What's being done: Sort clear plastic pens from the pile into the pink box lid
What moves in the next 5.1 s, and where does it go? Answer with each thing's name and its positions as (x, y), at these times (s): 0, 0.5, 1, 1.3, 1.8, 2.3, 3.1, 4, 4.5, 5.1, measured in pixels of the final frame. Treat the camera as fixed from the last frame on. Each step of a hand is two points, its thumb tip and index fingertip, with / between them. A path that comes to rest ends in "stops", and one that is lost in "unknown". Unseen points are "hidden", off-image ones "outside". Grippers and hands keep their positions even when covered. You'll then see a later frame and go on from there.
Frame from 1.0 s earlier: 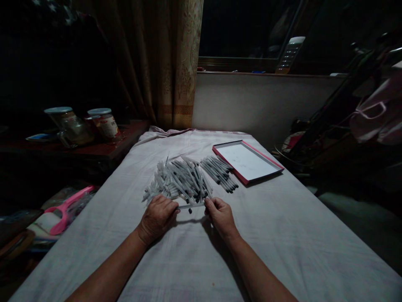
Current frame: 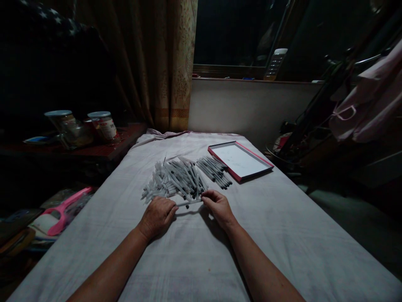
clear plastic pen: (189, 202) (188, 201) (188, 201) (189, 202) (189, 201) (185, 199) (188, 201) (173, 195) (183, 196) (183, 199)
left hand: (177, 207)/(174, 212) (177, 207)/(174, 210) (177, 207)/(174, 211) (177, 208)/(174, 211) (177, 208)/(174, 211) (173, 204)/(174, 202) (174, 207)/(176, 203) (162, 198)/(165, 193) (170, 204)/(173, 198) (171, 205)/(172, 201)
right hand: (200, 196)/(202, 196) (201, 199)/(202, 197) (201, 198)/(203, 197) (201, 198)/(203, 198) (202, 199)/(203, 198) (204, 197)/(202, 194) (200, 197)/(200, 203) (200, 176)/(199, 177) (194, 184)/(196, 199) (194, 188)/(195, 206)

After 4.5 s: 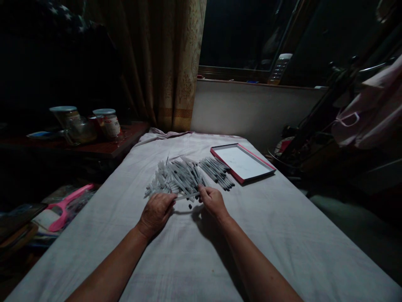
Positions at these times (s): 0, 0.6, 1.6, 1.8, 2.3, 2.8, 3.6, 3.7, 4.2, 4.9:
clear plastic pen: (187, 196) (186, 199) (194, 178) hidden hidden hidden hidden hidden hidden hidden
left hand: (173, 203)/(176, 198) (175, 204)/(175, 200) (166, 188)/(167, 181) (164, 188)/(166, 182) (160, 186)/(162, 182) (160, 187)/(163, 183) (166, 189)/(164, 173) (166, 191)/(166, 179) (166, 191)/(166, 190) (166, 191)/(167, 190)
right hand: (198, 184)/(200, 199) (198, 188)/(198, 206) (195, 177)/(194, 174) (207, 174)/(204, 175) (216, 182)/(216, 182) (215, 183)/(218, 184) (198, 174)/(201, 182) (194, 176)/(198, 185) (195, 181)/(194, 182) (195, 181)/(194, 185)

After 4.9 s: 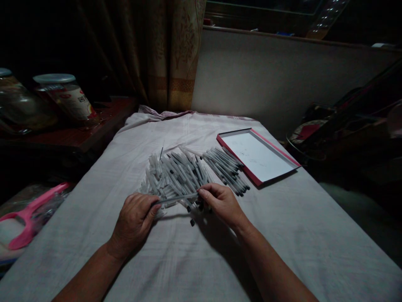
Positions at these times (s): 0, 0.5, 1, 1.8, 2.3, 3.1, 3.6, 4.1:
clear plastic pen: (178, 198) (178, 199) (178, 198) (177, 197) (178, 201) (168, 195) (178, 206) (178, 210)
left hand: (157, 207)/(159, 202) (158, 207)/(159, 203) (157, 207)/(159, 203) (155, 207)/(157, 203) (157, 208)/(160, 204) (151, 202)/(152, 197) (165, 212)/(165, 208) (159, 215)/(157, 231)
right hand: (198, 192)/(197, 196) (200, 193)/(200, 201) (199, 196)/(199, 194) (199, 202)/(197, 204) (201, 197)/(203, 207) (202, 188)/(204, 198) (191, 195)/(200, 214) (197, 206)/(194, 212)

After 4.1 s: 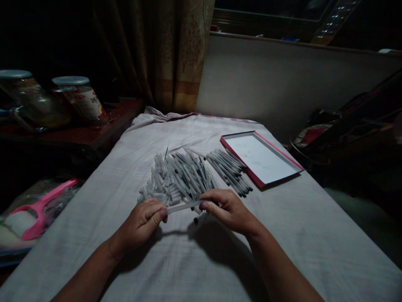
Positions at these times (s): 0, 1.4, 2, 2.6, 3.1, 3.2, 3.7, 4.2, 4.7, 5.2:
clear plastic pen: (183, 206) (215, 167) hidden hidden hidden hidden hidden hidden hidden hidden
left hand: (166, 211)/(163, 226) (158, 195)/(162, 183) (157, 193)/(161, 184) (165, 202)/(167, 187) (163, 202)/(166, 198) (163, 201)/(167, 195) (163, 202)/(167, 198) (160, 202)/(163, 198) stops
right hand: (202, 203)/(199, 208) (221, 174)/(219, 175) (229, 176)/(230, 178) (207, 186)/(212, 196) (204, 186)/(206, 195) (203, 187)/(204, 194) (204, 186)/(198, 187) (201, 187)/(198, 188) (202, 188)/(200, 189) (203, 192)/(199, 190)

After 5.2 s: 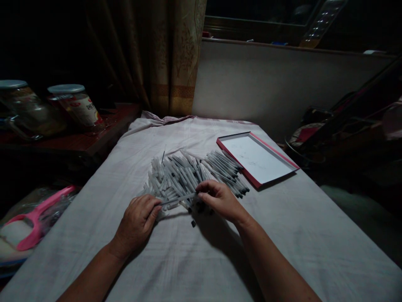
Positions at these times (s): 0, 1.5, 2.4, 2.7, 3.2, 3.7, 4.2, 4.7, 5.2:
clear plastic pen: (178, 199) (171, 194) (179, 204) (185, 190) (178, 194) (171, 197) (165, 201) (145, 190) hidden
thin pen refill: hidden hidden hidden hidden (193, 177) (177, 186) hidden hidden hidden
left hand: (159, 207)/(162, 204) (152, 205)/(158, 204) (161, 211)/(164, 207) (153, 206)/(153, 214) (165, 207)/(167, 201) (161, 204)/(163, 193) (149, 195)/(150, 194) (126, 185)/(126, 189) (152, 200)/(151, 196)
right hand: (199, 195)/(196, 193) (208, 184)/(206, 183) (192, 195)/(201, 212) (205, 187)/(205, 191) (202, 182)/(198, 181) (192, 188)/(189, 191) (182, 211)/(174, 207) (205, 200)/(203, 203) (220, 183)/(217, 187)

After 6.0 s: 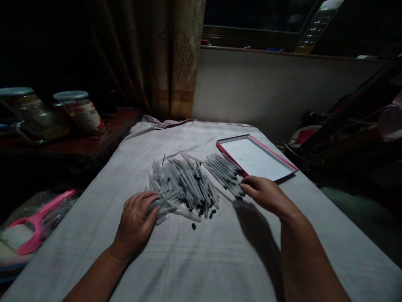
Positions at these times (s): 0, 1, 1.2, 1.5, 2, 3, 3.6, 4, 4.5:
clear plastic pen: hidden (182, 205) (181, 205) (179, 204) (180, 203) (181, 204) (180, 204) (175, 201) (179, 204)
left hand: (157, 207)/(160, 198) (164, 215)/(165, 210) (162, 214)/(164, 213) (162, 213)/(163, 214) stops
right hand: (241, 185)/(239, 189) (203, 196)/(208, 208) (202, 198)/(200, 204) (201, 197)/(198, 200) (200, 197)/(200, 204) (201, 200)/(199, 197) (201, 199)/(200, 197) (206, 193)/(203, 191) (200, 198)/(195, 200)

